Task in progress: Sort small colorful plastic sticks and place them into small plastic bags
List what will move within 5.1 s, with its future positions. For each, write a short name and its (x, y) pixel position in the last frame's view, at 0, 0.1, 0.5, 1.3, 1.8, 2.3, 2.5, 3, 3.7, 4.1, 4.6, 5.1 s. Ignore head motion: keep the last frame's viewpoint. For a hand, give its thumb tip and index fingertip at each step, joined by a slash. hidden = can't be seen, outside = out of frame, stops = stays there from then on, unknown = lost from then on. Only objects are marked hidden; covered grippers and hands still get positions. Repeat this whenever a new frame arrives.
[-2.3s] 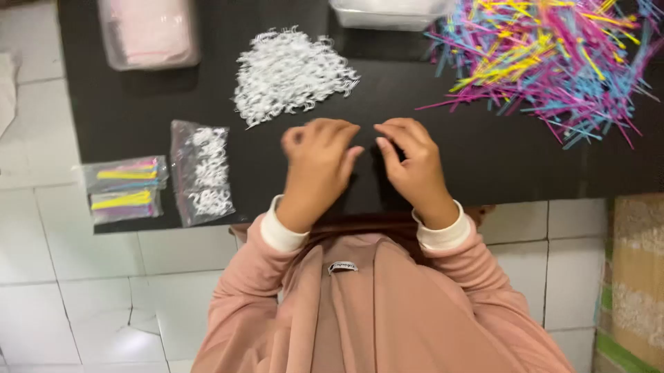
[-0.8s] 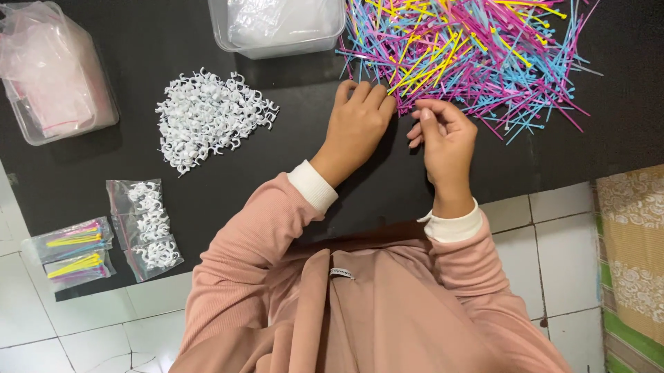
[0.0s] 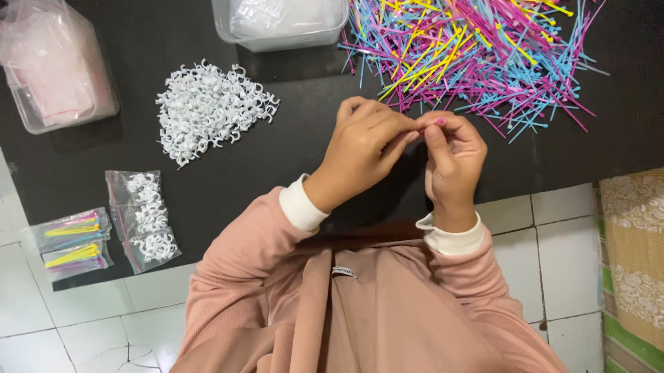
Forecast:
magenta plastic stick: (423, 126) (409, 153) (362, 172) (370, 182) (370, 182) (370, 182) (370, 182) (370, 182) (370, 182) (370, 182) (358, 183) (380, 181)
magenta plastic stick: hidden hidden hidden hidden hidden (409, 103) (408, 98) (399, 101) (372, 151) (367, 176) (358, 180) (380, 178)
left hand: (414, 132)/(416, 127) (413, 145)/(419, 122) (349, 177)/(351, 175) (347, 170)/(344, 161) (401, 104)/(395, 108) (408, 92)/(410, 95) (404, 93)/(405, 90) (402, 100)/(403, 95) (353, 150)/(354, 146) (330, 178)/(335, 171) (338, 191)/(339, 182) (357, 181)/(360, 164)
right hand: (430, 125)/(430, 126) (421, 137)/(420, 138) (373, 171)/(369, 169) (416, 125)/(415, 121) (410, 108)/(409, 104) (418, 101)/(415, 100) (421, 102)/(422, 93) (407, 104)/(412, 95) (386, 151)/(387, 150) (374, 174)/(375, 175) (366, 184)/(367, 183) (391, 150)/(389, 148)

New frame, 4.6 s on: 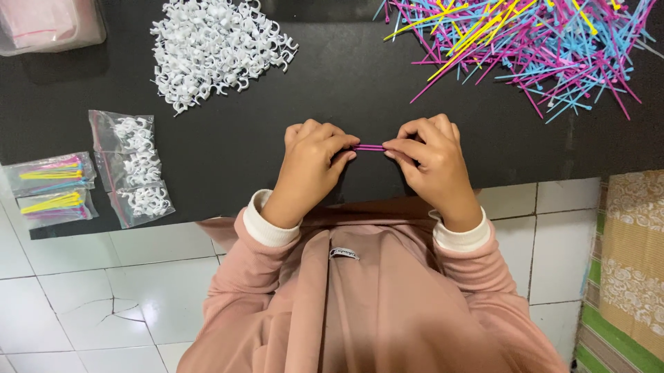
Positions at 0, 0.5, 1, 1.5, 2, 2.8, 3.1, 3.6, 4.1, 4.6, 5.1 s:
magenta plastic stick: (371, 149) (395, 149) (395, 149) (395, 149) (395, 149) (395, 149) (395, 149) (372, 148) (390, 147) stops
magenta plastic stick: (371, 146) (396, 146) (396, 146) (396, 146) (396, 146) (396, 146) (396, 146) (372, 145) (390, 145) stops
magenta plastic stick: (434, 81) (434, 81) (434, 81) (429, 78) (432, 85) (384, 121) (377, 137) (372, 143) (390, 142) stops
yellow plastic stick: (417, 23) (417, 23) (417, 23) (417, 23) (417, 23) (417, 23) (417, 23) (417, 23) (417, 23) (428, 11) (417, 38)
left hand: (353, 154)/(356, 144) (378, 144)/(383, 125) (427, 71)/(420, 74) (424, 84)/(426, 93) (432, 101)/(432, 106) (369, 124)/(380, 114) (343, 141)/(352, 127) (357, 156)/(362, 143) (379, 147)/(380, 131) (401, 15)/outside outside
right hand: (386, 149)/(387, 147) (420, 111)/(418, 109) (446, 76)/(451, 73) (442, 75)/(447, 71) (441, 77)/(443, 80) (401, 124)/(399, 123) (389, 136)/(388, 137) (384, 149)/(386, 146) (403, 124)/(405, 123) (415, 35)/(432, 26) (452, 2)/(458, 3)

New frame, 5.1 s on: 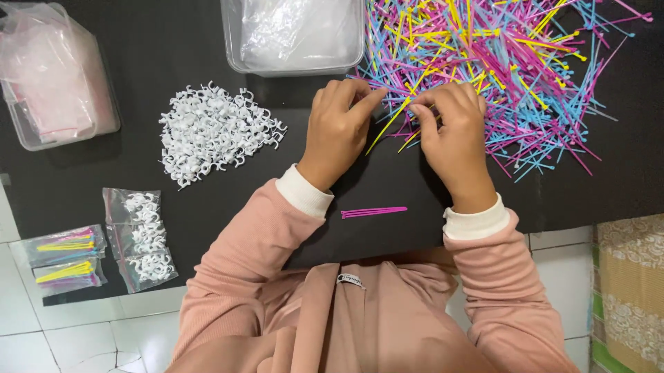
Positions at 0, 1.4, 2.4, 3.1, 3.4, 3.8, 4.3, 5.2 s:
magenta plastic stick: (375, 213) (375, 213) (350, 218) (360, 214) stops
magenta plastic stick: (375, 211) (375, 211) (349, 218) hidden hidden hidden hidden hidden
magenta plastic stick: (375, 209) (375, 209) (349, 216) hidden hidden hidden hidden hidden
magenta plastic stick: (397, 97) (365, 201) (350, 210) (360, 210) stops
yellow plastic stick: (388, 125) (392, 166) (392, 166) (392, 166) (391, 158) (400, 166) (433, 144) (436, 144)
left hand: (371, 98)/(383, 92) (341, 217)/(343, 213) (336, 229)/(336, 218) (391, 146)/(392, 144) (402, 109)/(408, 108) (402, 116)/(405, 120) (414, 135)/(403, 130) (386, 128)/(380, 132)
right hand: (411, 105)/(417, 105) (378, 207)/(381, 208) (357, 219)/(359, 219) (393, 175)/(402, 168) (397, 168)/(405, 171) (416, 172)/(424, 176) (453, 150)/(460, 159) (445, 152)/(451, 149)

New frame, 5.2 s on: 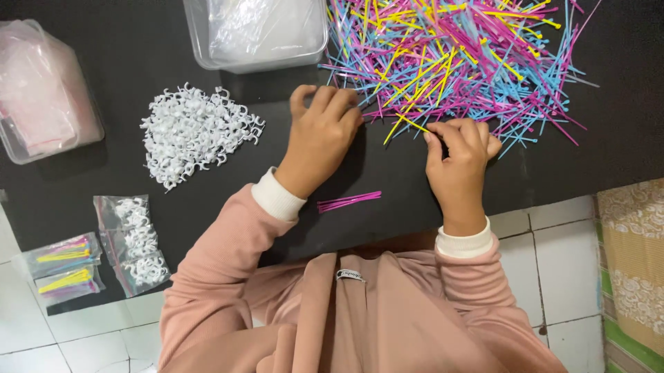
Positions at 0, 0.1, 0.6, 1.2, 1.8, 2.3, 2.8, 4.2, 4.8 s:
magenta plastic stick: (380, 113) (368, 117) (351, 175) (358, 197) (344, 195) (340, 199) (348, 199) stops
yellow plastic stick: (416, 125) (414, 126) (427, 137) (427, 137) (427, 137) (427, 137) (427, 137) (421, 107) (434, 126)
left hand: (361, 113)/(356, 116) (348, 118)/(343, 121) (328, 187)/(322, 190) (301, 212)/(303, 206) (317, 225)/(309, 206) (321, 224)/(318, 211) (324, 218)/(323, 199) (410, 108)/(414, 88) (406, 132)/(409, 127)
right hand: (426, 133)/(431, 129) (427, 134)/(430, 131) (371, 192)/(370, 175) (348, 209)/(347, 210) (347, 207)/(341, 199) (343, 215)/(342, 207) (353, 207)/(351, 200) (439, 107)/(441, 105) (455, 116)/(477, 97)

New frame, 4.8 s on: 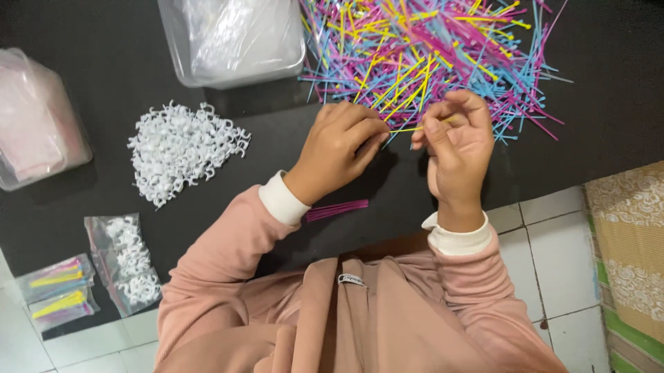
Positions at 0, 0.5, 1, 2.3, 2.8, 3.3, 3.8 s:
yellow plastic stick: (413, 127) (337, 180) (326, 198) (340, 199) stops
yellow plastic stick: hidden hidden hidden (423, 77) (429, 86) (410, 120) (351, 158)
left hand: (384, 135)/(386, 131) (320, 189)/(318, 186) (307, 205)/(306, 203) (402, 104)/(394, 99) (398, 94)/(391, 91) (397, 97)/(408, 90) (330, 163)/(333, 161)
right hand: (431, 117)/(451, 98) (344, 182)/(341, 181) (339, 200)/(333, 200) (415, 97)/(427, 95) (430, 108)/(429, 115) (418, 141)/(417, 139) (364, 157)/(363, 156)

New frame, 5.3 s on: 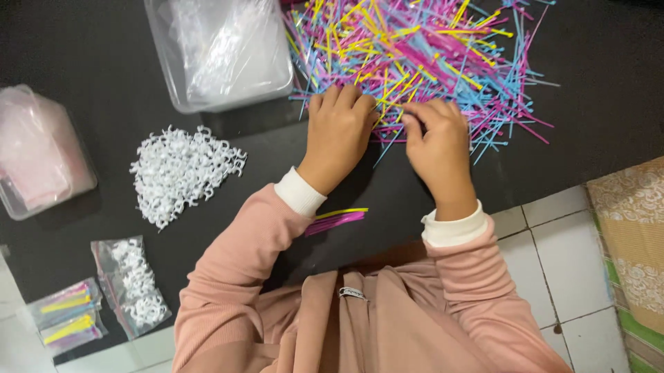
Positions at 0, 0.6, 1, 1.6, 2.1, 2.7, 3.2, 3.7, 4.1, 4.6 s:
yellow plastic stick: (339, 213) (339, 213) (339, 213) (339, 213) (339, 213) (339, 213) (339, 213) (326, 219) (339, 216) (339, 216)
yellow plastic stick: (339, 210) (339, 210) (339, 210) (339, 210) (339, 210) (339, 210) (339, 210) (326, 217) (339, 214) (339, 214)
yellow plastic stick: (392, 104) (418, 113) (438, 118) (382, 140) (336, 193) (335, 205) (332, 209) (326, 215) (339, 212) (339, 212)
left hand: (375, 119)/(371, 109) (397, 125)/(398, 99) (384, 120)/(389, 113) (353, 147)/(358, 147) (311, 209)/(312, 211) (303, 221)/(305, 217) (300, 222)/(303, 217) (299, 229)/(304, 214) (310, 213)/(313, 200) (389, 125)/(379, 120)
right hand: (404, 117)/(402, 110) (408, 104)/(407, 101) (406, 117)/(408, 114) (376, 143)/(386, 129) (329, 199)/(330, 200) (331, 213)/(330, 213) (325, 217)/(325, 217) (323, 219)/(320, 224) (336, 206)/(334, 208) (409, 111)/(409, 108)

